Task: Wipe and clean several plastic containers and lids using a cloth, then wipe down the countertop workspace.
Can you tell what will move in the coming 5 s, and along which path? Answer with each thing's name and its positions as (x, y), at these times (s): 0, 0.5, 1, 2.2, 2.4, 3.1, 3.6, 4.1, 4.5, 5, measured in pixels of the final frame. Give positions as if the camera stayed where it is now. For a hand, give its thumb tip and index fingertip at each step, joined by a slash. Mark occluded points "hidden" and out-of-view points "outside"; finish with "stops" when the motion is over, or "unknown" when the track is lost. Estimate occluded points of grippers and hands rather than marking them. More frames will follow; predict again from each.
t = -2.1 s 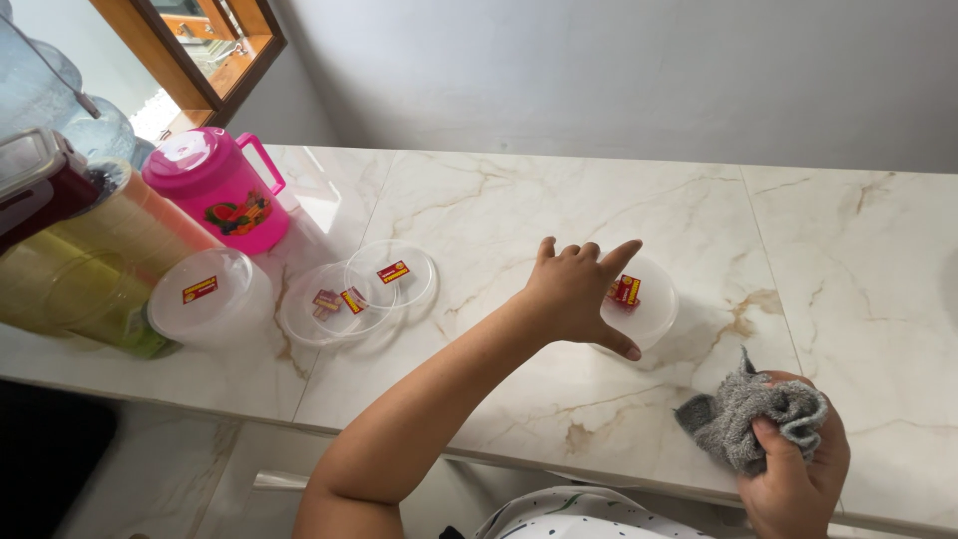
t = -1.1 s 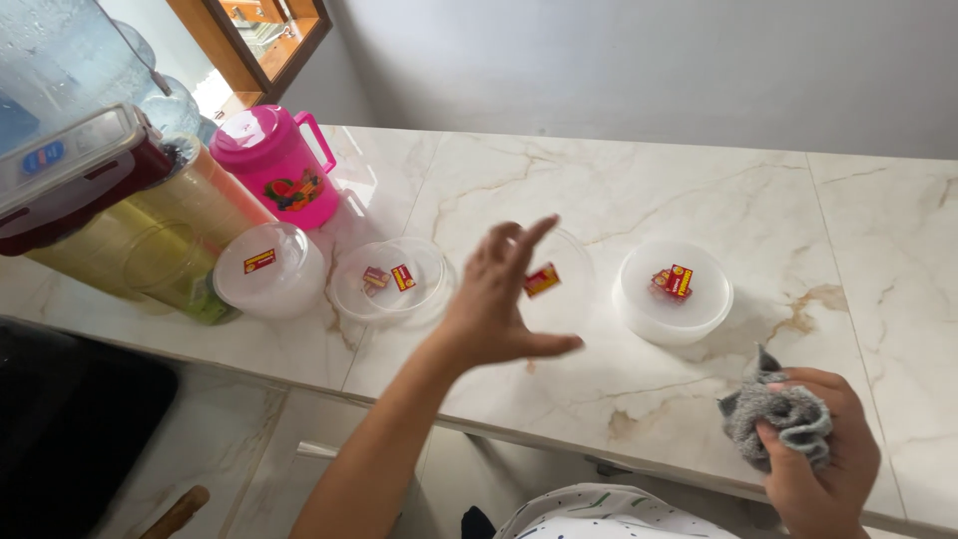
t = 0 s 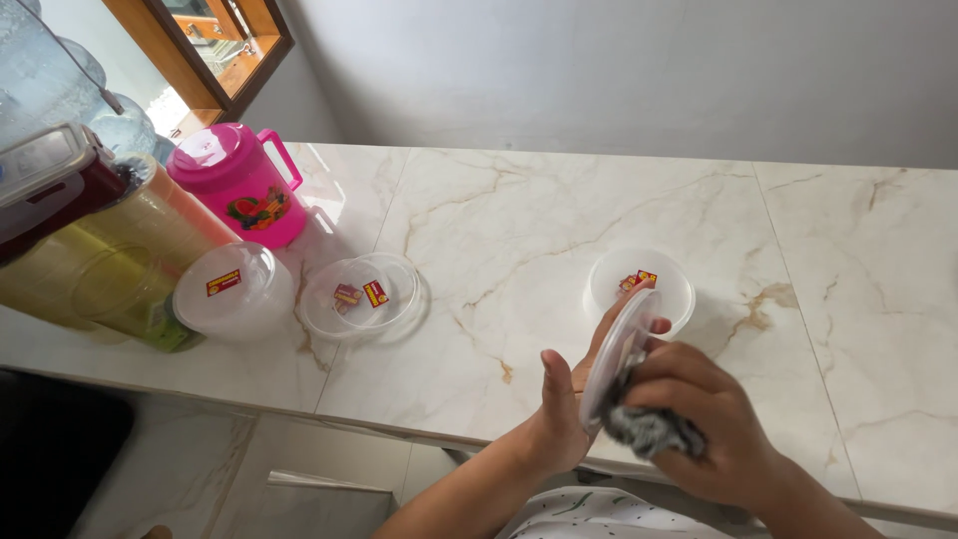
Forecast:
grey cloth: (647, 419) (815, 356) (643, 424) (752, 386) (759, 396) (762, 410) (766, 413) (798, 409) (786, 411) (783, 404)
clear round lid with red sticker: (618, 359) (632, 351) (642, 340) (657, 376) (668, 394) (675, 412) (677, 416) (634, 270) (636, 284) (642, 287)
left hand: (567, 355)/(654, 295) (612, 351)/(613, 344) (598, 350)/(634, 301) (637, 380)/(652, 335) (643, 397)/(663, 353) (649, 409)/(657, 363) (653, 410)/(658, 368) (617, 266)/(606, 240) (620, 282)/(610, 239) (526, 287)/(504, 217)
right hand: (649, 453)/(627, 413) (817, 377)/(834, 328) (635, 442)/(624, 405) (777, 376)/(761, 332) (770, 383)/(743, 348) (786, 416)/(758, 340) (783, 415)/(758, 354) (828, 406)/(825, 366) (813, 408)/(810, 369) (830, 395)/(824, 356)

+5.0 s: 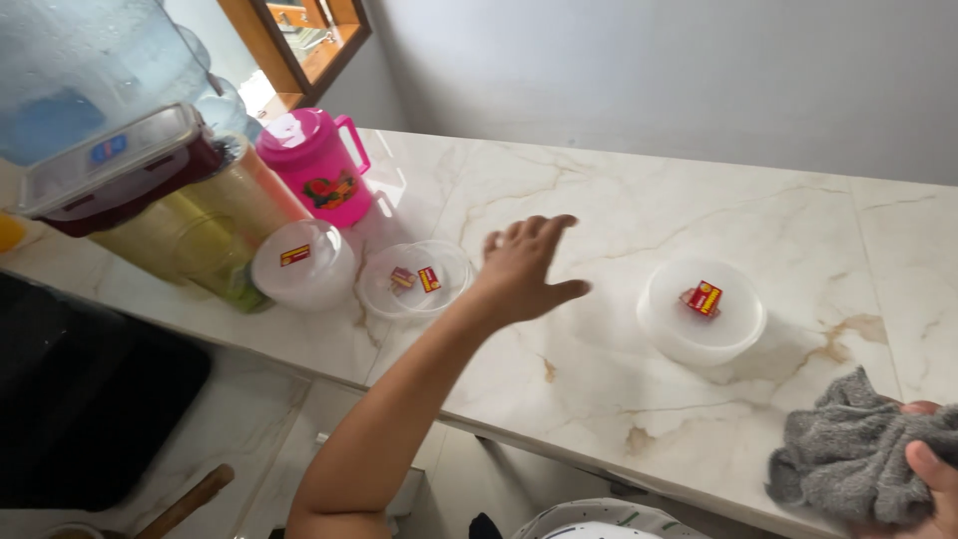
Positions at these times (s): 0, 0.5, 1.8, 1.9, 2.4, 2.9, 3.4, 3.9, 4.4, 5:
grey cloth: (853, 454) (848, 444) (675, 438) (685, 435) (676, 449) (815, 400) (722, 428) (789, 451) (867, 487) (859, 476)
clear round lid with red sticker: (430, 279) (463, 266) (700, 362) (691, 385) (680, 370) (705, 365) (738, 375) (742, 307) (726, 313) (716, 305)
left hand: (584, 292)/(569, 219) (484, 321)/(462, 217) (647, 363)/(717, 308) (636, 365)/(716, 314) (644, 354)/(700, 297) (656, 361)/(671, 321) (669, 389)/(728, 318) (776, 377)/(760, 272) (764, 374)/(751, 297) (463, 302)/(412, 235)
right hand: (913, 453)/(910, 409) (883, 434)/(891, 396) (670, 468)/(657, 419) (660, 430)/(676, 405) (651, 465)/(666, 418) (768, 385)/(825, 365) (715, 425)/(723, 399) (805, 450)/(809, 418) (913, 486)/(920, 453) (901, 474)/(907, 439)

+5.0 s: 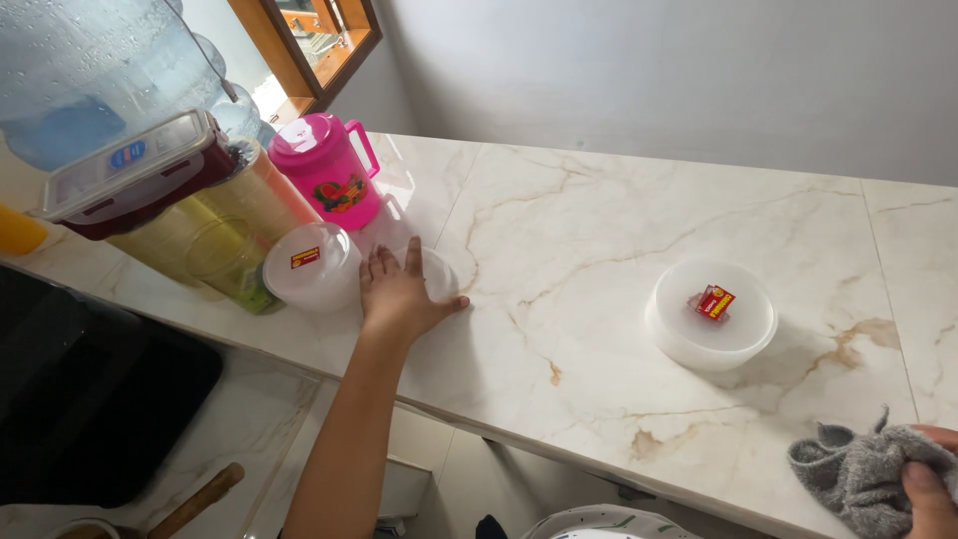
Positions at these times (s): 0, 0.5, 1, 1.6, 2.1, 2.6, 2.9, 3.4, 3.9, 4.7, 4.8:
grey cloth: (868, 472) (864, 471) (865, 455) (748, 420) (739, 431) (756, 436) (710, 443) (660, 455) (694, 444) (774, 376) (728, 407)
clear round lid with red sticker: (421, 280) (520, 306) (635, 326) (728, 375) (736, 367) (747, 368) (728, 352) (682, 348) (694, 364) (718, 381) (722, 360)
left hand: (467, 302)/(416, 237) (553, 357)/(531, 260) (585, 322)/(656, 277) (698, 419)/(746, 329) (683, 385)/(766, 342) (686, 387)/(788, 344) (666, 377)/(755, 333) (625, 370)/(725, 329) (655, 395)/(731, 340) (761, 445)/(803, 415) (767, 417)/(796, 405)
right hand: (911, 469)/(917, 433) (909, 465)/(919, 434) (913, 451)/(925, 415) (719, 415)/(746, 382) (713, 429)/(742, 399) (724, 432)/(758, 402) (688, 444)/(710, 407) (637, 442)/(657, 421) (671, 442)/(687, 408) (744, 404)/(769, 361) (701, 435)/(706, 393)

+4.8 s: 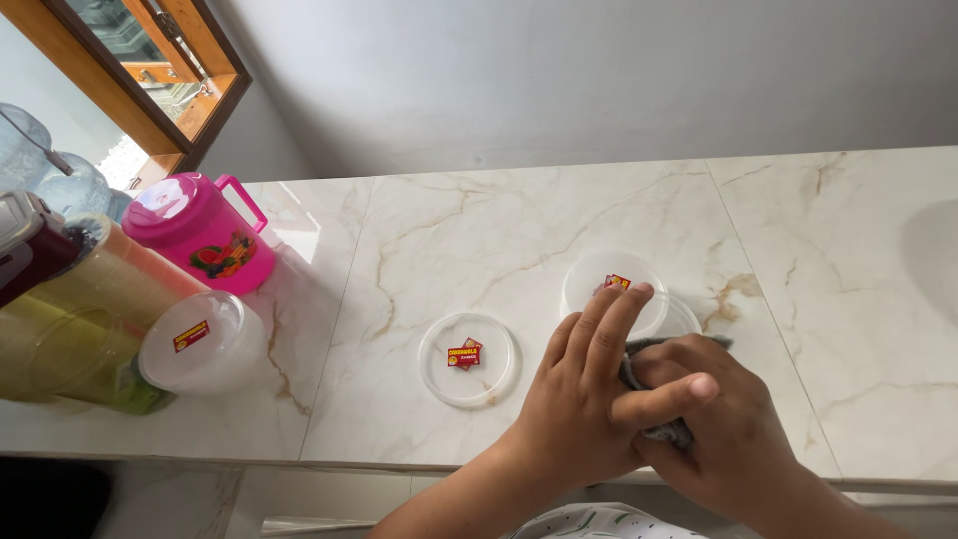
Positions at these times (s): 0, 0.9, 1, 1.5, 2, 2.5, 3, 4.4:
grey cloth: (659, 392) (780, 398) (778, 397) (775, 396) (783, 394) (782, 398) (781, 392) (717, 399)
clear round lid with red sticker: (644, 356) (598, 281) (604, 284) (624, 295) stops
clear round lid with red sticker: (467, 358) (467, 358) (467, 358) (467, 358) (467, 358) (476, 350) (546, 340) (595, 415)
left hand: (693, 392)/(714, 384) (638, 333)/(613, 222) (645, 333)/(617, 229) (664, 356)/(641, 246) (604, 321)/(576, 227) (498, 415)/(484, 291) (498, 366)/(557, 268) (514, 406)/(552, 322)
right hand: (641, 425)/(637, 385) (781, 389)/(782, 357) (786, 387)/(785, 357) (776, 388)/(773, 363) (788, 388)/(789, 360) (784, 390)/(790, 362) (784, 388)/(786, 362) (731, 396)/(726, 350)

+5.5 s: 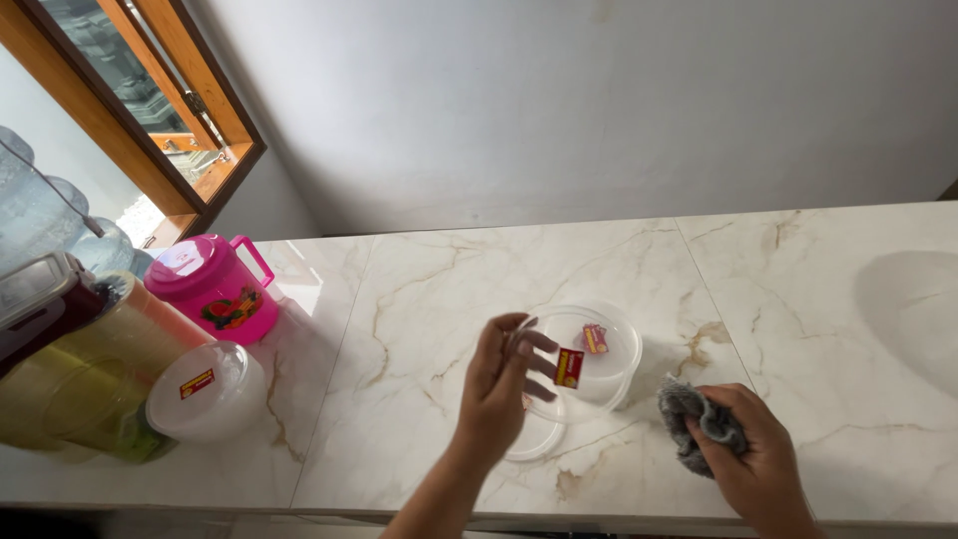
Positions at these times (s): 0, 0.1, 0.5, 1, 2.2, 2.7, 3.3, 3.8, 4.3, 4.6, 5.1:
grey cloth: (698, 425) (715, 420) (730, 419) (730, 422) (718, 422) (624, 414) (710, 423) (762, 389) (817, 412) (808, 423) (748, 413)
clear round lid with red sticker: (570, 365) (558, 339) (581, 333) (592, 332) (579, 338) (579, 338) (579, 338) hidden hidden hidden hidden
clear round lid with red sticker: (522, 418) (522, 418) (522, 418) (522, 418) (564, 424) (577, 438) (583, 400) (592, 342) (596, 337) (596, 332) hidden
stack of clear plastic lids: (593, 352) (593, 352) (593, 352) (593, 352) (593, 352) (593, 352) (593, 352) (593, 352) (593, 352) (593, 352) (669, 268)
left hand: (530, 344)/(539, 318) (525, 311)/(534, 293) (579, 304)/(578, 284) (593, 306)/(587, 290) (520, 444)/(555, 351) (535, 426)/(600, 357) (620, 453)/(587, 347) (631, 420)/(608, 293) (639, 396)/(611, 302) (572, 408)/(553, 290) (648, 339)/(636, 249)
right hand: (693, 429)/(690, 398) (711, 427)/(710, 399) (725, 424)/(725, 401) (726, 426)/(725, 402) (708, 429)/(721, 389) (618, 434)/(612, 399) (691, 439)/(688, 395) (755, 392)/(759, 369) (817, 422)/(822, 398) (802, 431)/(797, 407) (756, 433)/(747, 382)

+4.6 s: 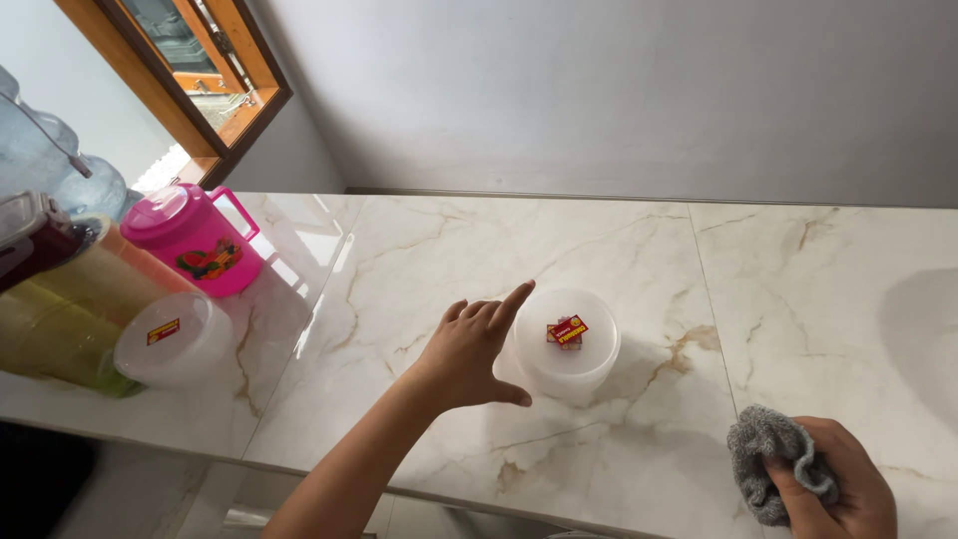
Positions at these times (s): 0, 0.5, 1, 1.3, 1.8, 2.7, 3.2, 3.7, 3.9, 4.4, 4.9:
grey cloth: (777, 461) (723, 436) (684, 406) (433, 362) (387, 329) (592, 422) (584, 416) (583, 422) (581, 424) (578, 424) (616, 456)
stack of clear plastic lids: (567, 344) (659, 274) (627, 290) stops
clear plastic bowl container: (174, 338) (174, 338) (174, 338) (165, 339) (232, 399) (338, 377) (318, 354) (364, 407) (373, 411) (349, 408) (267, 407)
left hand: (530, 407)/(529, 282) (626, 345)/(627, 248) (322, 347)/(260, 292) (228, 364)/(182, 318) (277, 462)/(265, 400) (370, 417)/(378, 371) (354, 406)/(349, 357) (383, 472)/(395, 422) (392, 488)/(402, 400) (374, 467)/(354, 316) (229, 453)/(340, 362)
right hand: (769, 469)/(768, 443) (727, 458)/(728, 404) (652, 447)/(651, 398) (426, 373)/(428, 345) (385, 350)/(383, 325) (583, 437)/(603, 414) (577, 430)/(596, 406) (572, 434)/(594, 411) (570, 435)/(591, 411) (567, 433)/(591, 410) (621, 453)/(626, 439)

